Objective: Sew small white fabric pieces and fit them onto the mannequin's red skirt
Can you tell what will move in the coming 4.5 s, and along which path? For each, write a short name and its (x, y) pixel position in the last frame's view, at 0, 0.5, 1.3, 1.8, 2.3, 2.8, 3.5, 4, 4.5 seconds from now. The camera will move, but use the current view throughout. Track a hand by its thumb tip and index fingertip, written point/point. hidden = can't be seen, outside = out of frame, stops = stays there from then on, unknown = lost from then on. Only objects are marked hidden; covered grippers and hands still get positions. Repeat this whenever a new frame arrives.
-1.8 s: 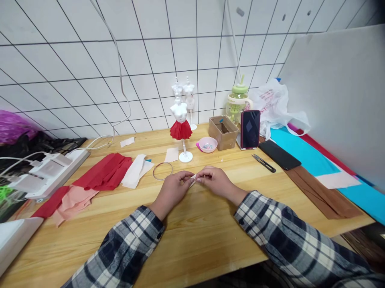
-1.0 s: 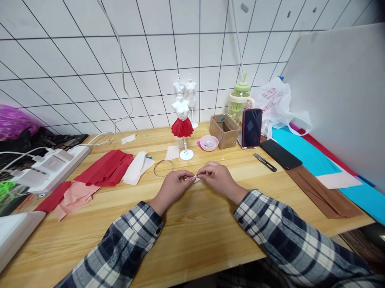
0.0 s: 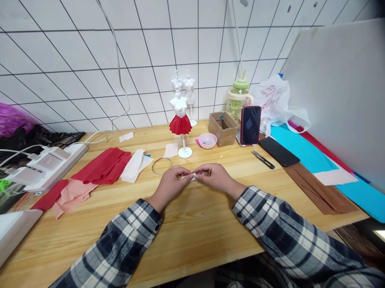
left hand: (193, 175)/(192, 177) (192, 178)/(193, 178) (189, 179)/(190, 180) (189, 180)/(191, 183) (190, 183)/(191, 184) (190, 177)/(190, 179) (193, 179)/(194, 175) (194, 176)/(194, 174) (192, 175)/(193, 175)

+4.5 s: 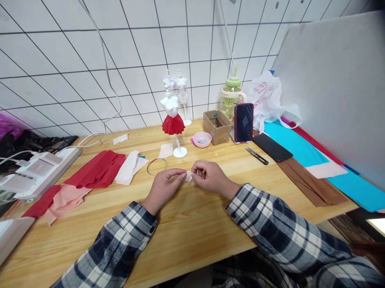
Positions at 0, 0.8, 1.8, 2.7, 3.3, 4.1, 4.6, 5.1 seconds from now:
thin roll of tape: (156, 166) (156, 166) (156, 166) (156, 166) (156, 166) (156, 166) (165, 163) (174, 164)
left hand: (187, 175)/(187, 174) (184, 172)/(187, 172) (181, 170)/(181, 170) (190, 181)/(187, 175) (186, 180)/(187, 183) (182, 179)/(184, 170) (163, 169)/(164, 171) (179, 176)/(179, 171)
right hand: (194, 177)/(194, 177) (193, 176)/(193, 176) (191, 174)/(190, 173) (195, 176)/(189, 167) (196, 176)/(194, 178) (199, 174)/(192, 177) (198, 172)/(190, 172) (181, 175)/(180, 164)

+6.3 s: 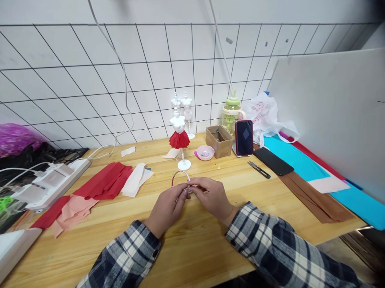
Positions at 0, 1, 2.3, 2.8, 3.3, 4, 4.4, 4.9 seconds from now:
thin roll of tape: (181, 182) (171, 173) (163, 180) stops
left hand: (186, 192)/(192, 190) (173, 181)/(177, 180) (187, 188)/(193, 185) (188, 194)/(191, 192) (188, 192)/(193, 190) (185, 190)/(189, 189) stops
right hand: (192, 188)/(187, 184) (194, 182)/(193, 183) (193, 185)/(190, 183) (192, 189)/(190, 191) (193, 185)/(194, 185) (222, 131)/(218, 124) (223, 139)/(221, 136) (186, 185)/(185, 181)

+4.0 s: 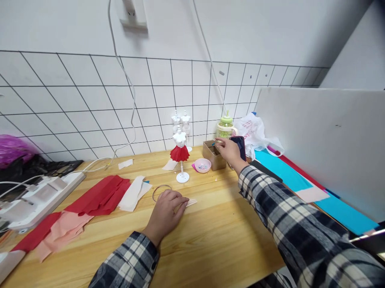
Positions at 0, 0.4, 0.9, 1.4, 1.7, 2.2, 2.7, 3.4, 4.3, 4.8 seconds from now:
left hand: (185, 202)/(189, 202) (183, 199)/(186, 198) (184, 200)/(186, 201) (183, 199)/(187, 198) (194, 207)/(192, 194) (192, 206)/(193, 207) (190, 209)/(195, 208) (187, 213)/(195, 204) (184, 210)/(193, 205) (186, 204)/(192, 200)
right hand: (219, 146)/(215, 139) (220, 153)/(218, 150) (187, 198)/(185, 194) (192, 195)/(192, 195) (198, 189)/(197, 189) (196, 196)/(194, 197) (196, 201)/(192, 202) (198, 205)/(195, 207) (198, 202)/(194, 201) (197, 202)/(196, 198)

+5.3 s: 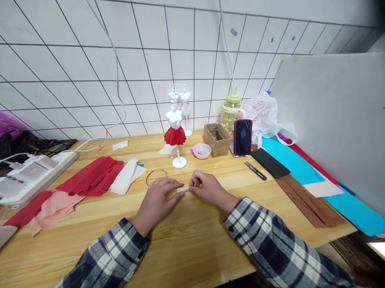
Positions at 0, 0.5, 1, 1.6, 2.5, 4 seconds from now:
small white fabric strip: (184, 189) (186, 191) (185, 180) (182, 193) stops
thin roll of tape: (156, 178) (156, 178) (156, 178) (156, 178) (156, 178) (175, 181)
left hand: (183, 191)/(183, 186) (170, 183)/(172, 184) (168, 190)/(171, 183) (181, 197)/(182, 181) (178, 192)/(178, 193) (179, 191)/(182, 183)
right hand: (191, 188)/(196, 186) (193, 188)/(190, 183) (195, 186)/(187, 176) (188, 189)/(182, 184) (193, 182)/(187, 178) (186, 186)/(185, 177)

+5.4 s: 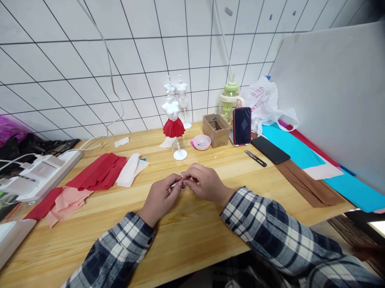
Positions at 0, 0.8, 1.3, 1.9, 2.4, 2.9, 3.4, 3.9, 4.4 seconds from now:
thin roll of tape: (179, 181) (160, 176) (149, 173) stops
left hand: (182, 183)/(185, 183) (161, 173)/(164, 168) (184, 180)/(183, 181) (183, 180)/(184, 181) (183, 181)/(186, 179) (182, 180)/(185, 180) (183, 180)/(184, 180) (182, 180)/(186, 177) (178, 180)/(182, 177)
right hand: (185, 181)/(184, 180) (188, 172)/(184, 173) (184, 177)/(181, 177) (187, 175)/(183, 171) (186, 178)/(183, 178) (185, 178)/(185, 179) (185, 178)/(187, 179) (193, 168)/(199, 168) (214, 130)/(211, 127)

